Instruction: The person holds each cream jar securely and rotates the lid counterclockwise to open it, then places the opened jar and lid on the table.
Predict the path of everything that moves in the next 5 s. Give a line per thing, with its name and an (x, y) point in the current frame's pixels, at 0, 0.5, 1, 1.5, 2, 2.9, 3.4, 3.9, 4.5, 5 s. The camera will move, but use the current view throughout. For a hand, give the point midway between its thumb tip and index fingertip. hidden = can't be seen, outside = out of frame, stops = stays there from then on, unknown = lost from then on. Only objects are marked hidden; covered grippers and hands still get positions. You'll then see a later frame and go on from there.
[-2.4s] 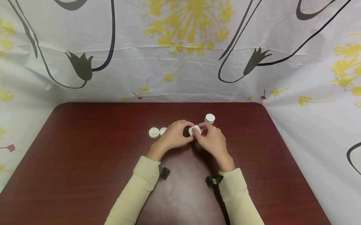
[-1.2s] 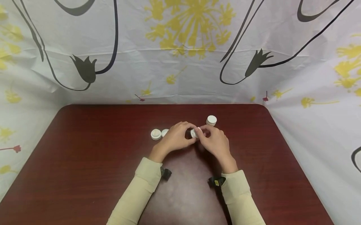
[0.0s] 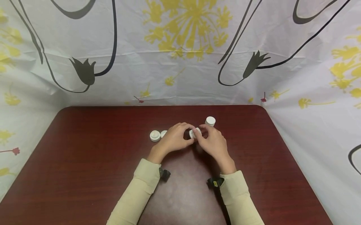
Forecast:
small white cream jar: (192, 134) (192, 134) (192, 134) (192, 134) (192, 134) (193, 134) (193, 133) (180, 132) (165, 137) (160, 143)
white round jar lid: (197, 133) (197, 133) (198, 133) (198, 133) (197, 133) (199, 133) (201, 130) (190, 131) (179, 135) (172, 139)
left hand: (198, 134) (199, 134) (197, 134) (197, 134) (198, 134) (199, 135) (197, 133) (187, 133) (170, 139) (165, 144)
right hand: (199, 128) (198, 130) (199, 131) (199, 132) (200, 126) (200, 130) (202, 125) (192, 130) (180, 133) (173, 139)

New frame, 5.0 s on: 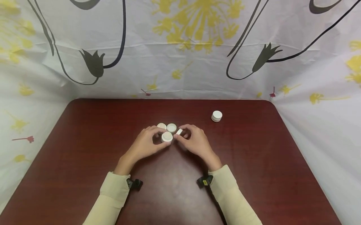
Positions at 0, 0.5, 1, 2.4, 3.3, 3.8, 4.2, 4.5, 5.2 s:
white round jar lid: (179, 133) (175, 139) stops
left hand: (172, 138) (169, 140) (166, 141) (172, 131) (187, 126) (193, 125) stops
right hand: (180, 133) (177, 139) (176, 140) (183, 134) (196, 121) (199, 116) (204, 114) (206, 114) (214, 116)

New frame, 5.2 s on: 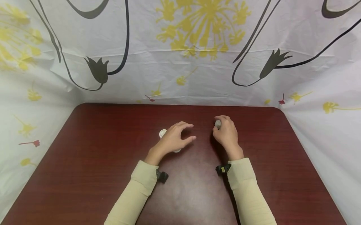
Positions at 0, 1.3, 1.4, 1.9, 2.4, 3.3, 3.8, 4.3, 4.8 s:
small white cream jar: (217, 126) (211, 127) (210, 127) (198, 131) (190, 131) stops
white round jar lid: (218, 123) (214, 124) (213, 125) (201, 128) (194, 129) stops
right hand: (219, 122) (215, 122) (214, 123) (201, 127) (195, 128) stops

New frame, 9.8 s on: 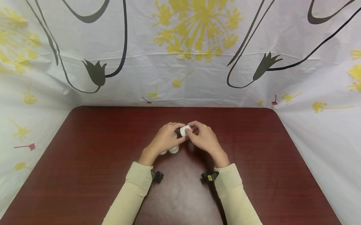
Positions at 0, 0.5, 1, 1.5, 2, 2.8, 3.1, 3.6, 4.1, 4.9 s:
small white cream jar: (183, 131) (184, 131) (184, 132) (184, 132) (184, 132) (183, 132) (183, 132) (182, 131) (181, 131) (165, 134)
white round jar lid: (188, 129) (189, 130) (188, 130) (188, 130) (188, 131) (189, 131) (188, 130) (187, 130) (188, 128) (177, 136)
left hand: (190, 132) (191, 132) (191, 133) (190, 133) (190, 132) (190, 132) (190, 132) (189, 132) (188, 132) (171, 135)
right hand: (190, 128) (192, 125) (190, 128) (190, 129) (191, 124) (189, 128) (189, 129) (188, 129) (190, 128) (178, 137)

